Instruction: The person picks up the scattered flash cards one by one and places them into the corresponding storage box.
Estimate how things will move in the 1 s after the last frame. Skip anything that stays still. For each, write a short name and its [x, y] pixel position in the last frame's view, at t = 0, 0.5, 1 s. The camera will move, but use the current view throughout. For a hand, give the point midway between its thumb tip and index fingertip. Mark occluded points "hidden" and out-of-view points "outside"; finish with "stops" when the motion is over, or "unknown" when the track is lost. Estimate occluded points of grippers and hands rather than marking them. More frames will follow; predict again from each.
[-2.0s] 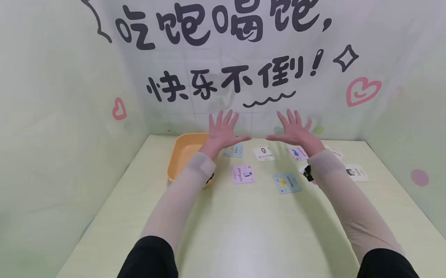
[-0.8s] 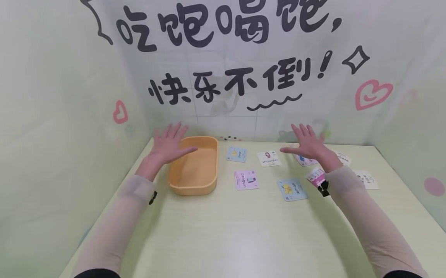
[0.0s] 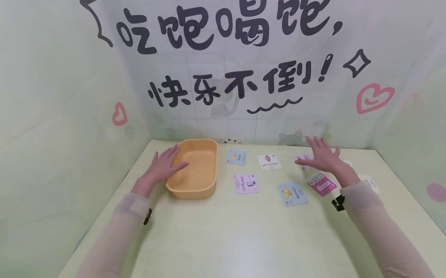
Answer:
right hand: [295, 149] [315, 153] [334, 158]

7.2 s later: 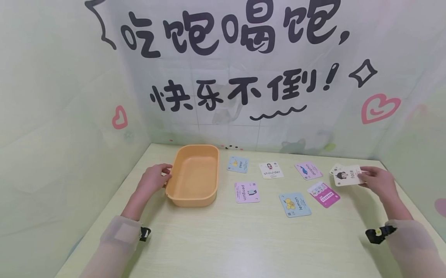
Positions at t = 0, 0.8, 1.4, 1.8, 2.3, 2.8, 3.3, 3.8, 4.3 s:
white face flash card: [348, 175] [330, 169] [317, 163] [309, 159] [295, 156] [277, 155] [257, 157] [233, 162] [216, 168]
left hand: [166, 172] [168, 171] [179, 169] [181, 172] [179, 175] [175, 182] [172, 185] stops
right hand: [353, 171] [334, 164] [322, 158] [312, 154] [298, 150] [281, 149] [260, 151] [236, 155] [218, 160]

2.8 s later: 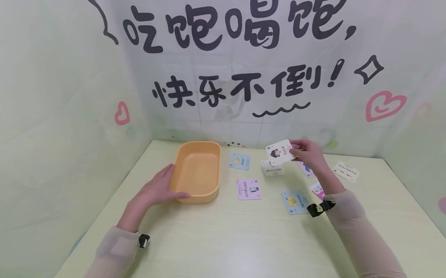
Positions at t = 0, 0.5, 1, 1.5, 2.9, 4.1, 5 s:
white face flash card: [280, 152] [260, 155] [235, 159] [218, 165] [200, 186] stops
right hand: [284, 146] [262, 148] [238, 152] [220, 157] [218, 164] [256, 177] [292, 193]

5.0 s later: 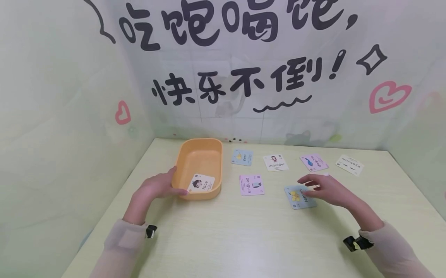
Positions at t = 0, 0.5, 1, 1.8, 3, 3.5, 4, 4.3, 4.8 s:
blue lemon flash card: [300, 197] [300, 197] [300, 196] [297, 194] [297, 194] [291, 188] [283, 178] [273, 172] [251, 163]
right hand: [294, 189] [296, 194] [295, 199] [292, 198] [296, 189] [296, 182] [289, 173] [278, 167] [257, 159]

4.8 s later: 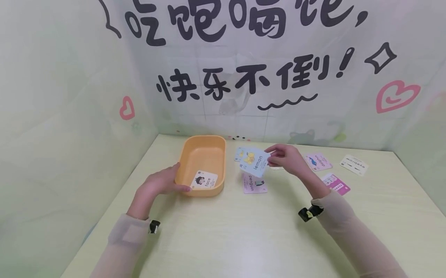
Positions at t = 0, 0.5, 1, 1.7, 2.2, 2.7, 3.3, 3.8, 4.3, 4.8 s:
blue lemon flash card: [255, 161] [225, 162] [213, 168] [208, 177] stops
pink penguin flash card: [255, 183] [255, 183] [255, 183] [255, 183] [255, 183] [255, 183] [254, 183] [254, 182] [255, 182] [249, 169]
right hand: [260, 157] [234, 157] [223, 161] [235, 164] [246, 168] [250, 175] [251, 183] [252, 181] [253, 176] [250, 163]

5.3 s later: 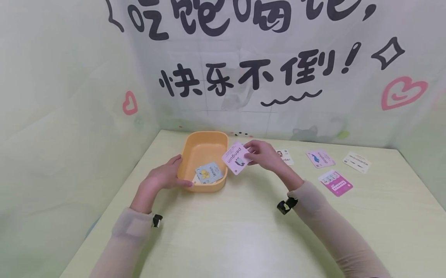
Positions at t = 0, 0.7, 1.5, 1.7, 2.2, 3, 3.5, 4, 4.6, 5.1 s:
pink penguin flash card: [236, 158] [213, 171] [206, 174] stops
magenta flash card: [335, 183] [335, 183] [335, 183] [335, 183] [335, 183] [335, 183] [335, 183] [336, 182] [334, 180] [329, 175]
right hand: [237, 152] [217, 158] [244, 158] [256, 158] [282, 158] [323, 162] [333, 174] [334, 187] [335, 178] [331, 168]

